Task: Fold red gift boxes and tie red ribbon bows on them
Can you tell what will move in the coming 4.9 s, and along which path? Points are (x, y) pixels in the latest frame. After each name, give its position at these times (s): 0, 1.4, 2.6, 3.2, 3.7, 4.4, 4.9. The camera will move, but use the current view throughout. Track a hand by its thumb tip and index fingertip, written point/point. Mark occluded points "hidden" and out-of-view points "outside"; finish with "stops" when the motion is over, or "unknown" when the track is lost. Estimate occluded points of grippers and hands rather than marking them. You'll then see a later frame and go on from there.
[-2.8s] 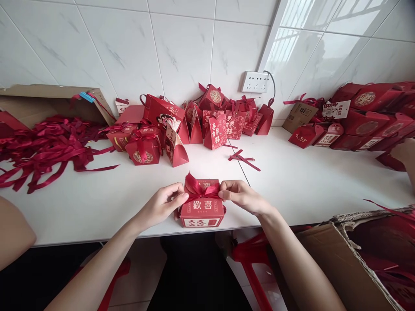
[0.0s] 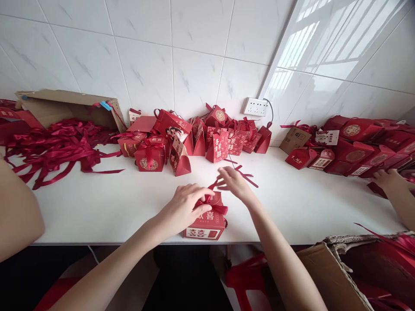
red gift box with ribbon bow and double-happiness label: (206, 218) (201, 206) (201, 207) (232, 212) (279, 226) (316, 242) (351, 265)
left hand: (208, 204)/(210, 199) (169, 185)/(164, 174) (173, 223)/(171, 222) (228, 224)/(228, 227) (289, 262)/(304, 263) (347, 292)/(365, 298) (312, 245)/(318, 246)
right hand: (217, 172)/(218, 180) (245, 212)/(235, 220) (211, 230)/(218, 186) (238, 236)/(259, 202) (280, 256)/(328, 233) (309, 278)/(388, 266) (341, 307)/outside

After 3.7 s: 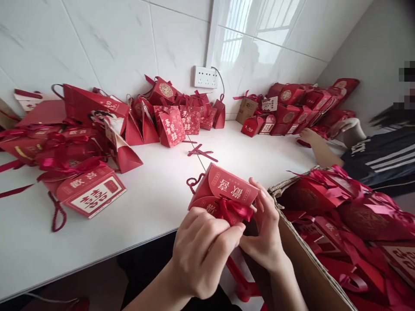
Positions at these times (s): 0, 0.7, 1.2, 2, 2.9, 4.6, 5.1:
red gift box with ribbon bow and double-happiness label: (224, 199) (253, 202) (277, 212) outside (404, 257) hidden hidden
left hand: (231, 230)/(241, 227) (272, 239)/(283, 240) (249, 207)/(253, 206) (285, 228)/(287, 221) (281, 228)/(288, 222) (288, 229)/(296, 231) (68, 208)/(20, 198)
right hand: (231, 223)/(260, 192) (253, 232)/(299, 203) (275, 244)/(321, 215) outside outside unknown

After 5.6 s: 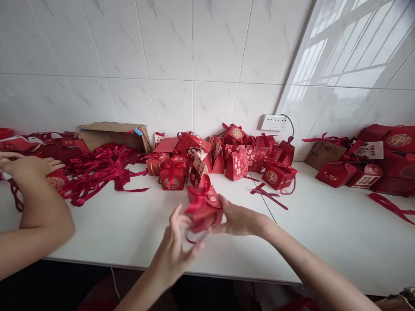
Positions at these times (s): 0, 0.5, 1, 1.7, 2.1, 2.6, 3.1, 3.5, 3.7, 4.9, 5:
red gift box with ribbon bow and double-happiness label: (205, 210) (215, 213) (224, 203) (226, 203) (226, 203) (226, 201) (227, 201) (227, 202) (228, 204) stops
left hand: (196, 231)/(180, 204) (209, 178)/(209, 176) (213, 183)/(210, 185) (217, 186)/(211, 195) (215, 186)/(207, 196) (212, 180)/(210, 184) (232, 189)/(226, 193) (231, 188)/(227, 193) (227, 183)/(229, 192) (230, 196)/(228, 199) (230, 196)/(228, 198)

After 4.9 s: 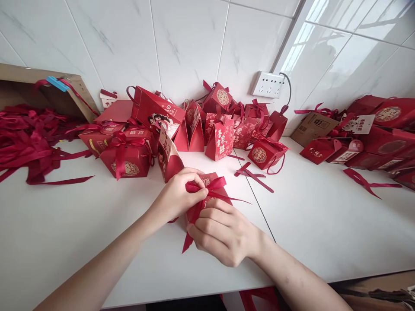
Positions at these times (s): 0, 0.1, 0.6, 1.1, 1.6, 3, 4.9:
red gift box with ribbon bow and double-happiness label: (207, 200) (207, 200) (208, 206) (208, 190) (207, 189) (215, 172) hidden
left hand: (207, 190)/(204, 193) (207, 190)/(204, 192) (204, 181)/(199, 175) (196, 172)/(184, 185) (192, 171)/(179, 183) (174, 163)/(167, 178) unknown
right hand: (198, 232)/(192, 236) (197, 236)/(191, 239) (224, 179)/(238, 194) (224, 171)/(230, 186) (225, 171)/(232, 184) (236, 167)/(223, 165) unknown

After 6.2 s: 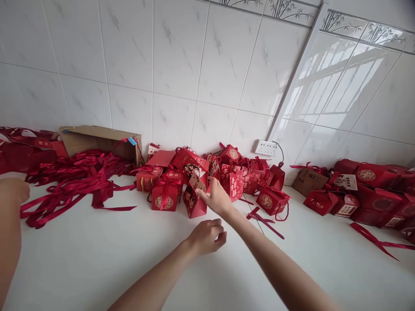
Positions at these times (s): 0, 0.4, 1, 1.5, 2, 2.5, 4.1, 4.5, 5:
red and cream gift box with cartoon couple: (195, 196) (225, 211) (219, 238) (231, 237) (229, 243) (229, 243) (235, 253) stops
left hand: (223, 231)/(218, 241) (226, 232)/(224, 238) (233, 223)/(223, 197) (231, 220)/(226, 218) (231, 219)/(242, 219) (232, 220)/(241, 217) (236, 227)/(246, 217) stops
right hand: (196, 189)/(204, 184) (239, 197)/(241, 204) (227, 221)/(229, 211) (247, 211)/(245, 213) (236, 227)/(243, 222) (240, 225)/(241, 228) (244, 239)/(241, 236) (240, 235)/(238, 229) (241, 234)/(239, 229)

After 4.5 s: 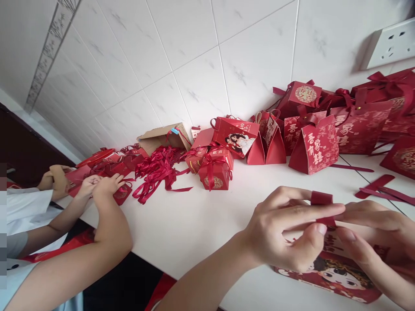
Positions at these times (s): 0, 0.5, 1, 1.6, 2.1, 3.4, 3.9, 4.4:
red and cream gift box with cartoon couple: (334, 262) (332, 262) (328, 250) (334, 253) (334, 253) (345, 187) (320, 171) (315, 185)
left hand: (322, 224)/(352, 210) (321, 224)/(354, 210) (303, 216)/(349, 199) (309, 213)/(360, 205) (308, 215)/(358, 202) (326, 220)/(301, 179) (292, 185)/(279, 169) (298, 185)/(285, 187)
right hand: (338, 235)/(330, 224) (341, 234)/(332, 226) (338, 222)/(345, 231) (337, 224)/(345, 235) (336, 222)/(340, 231) outside outside/(397, 148) (363, 167)/(344, 172)

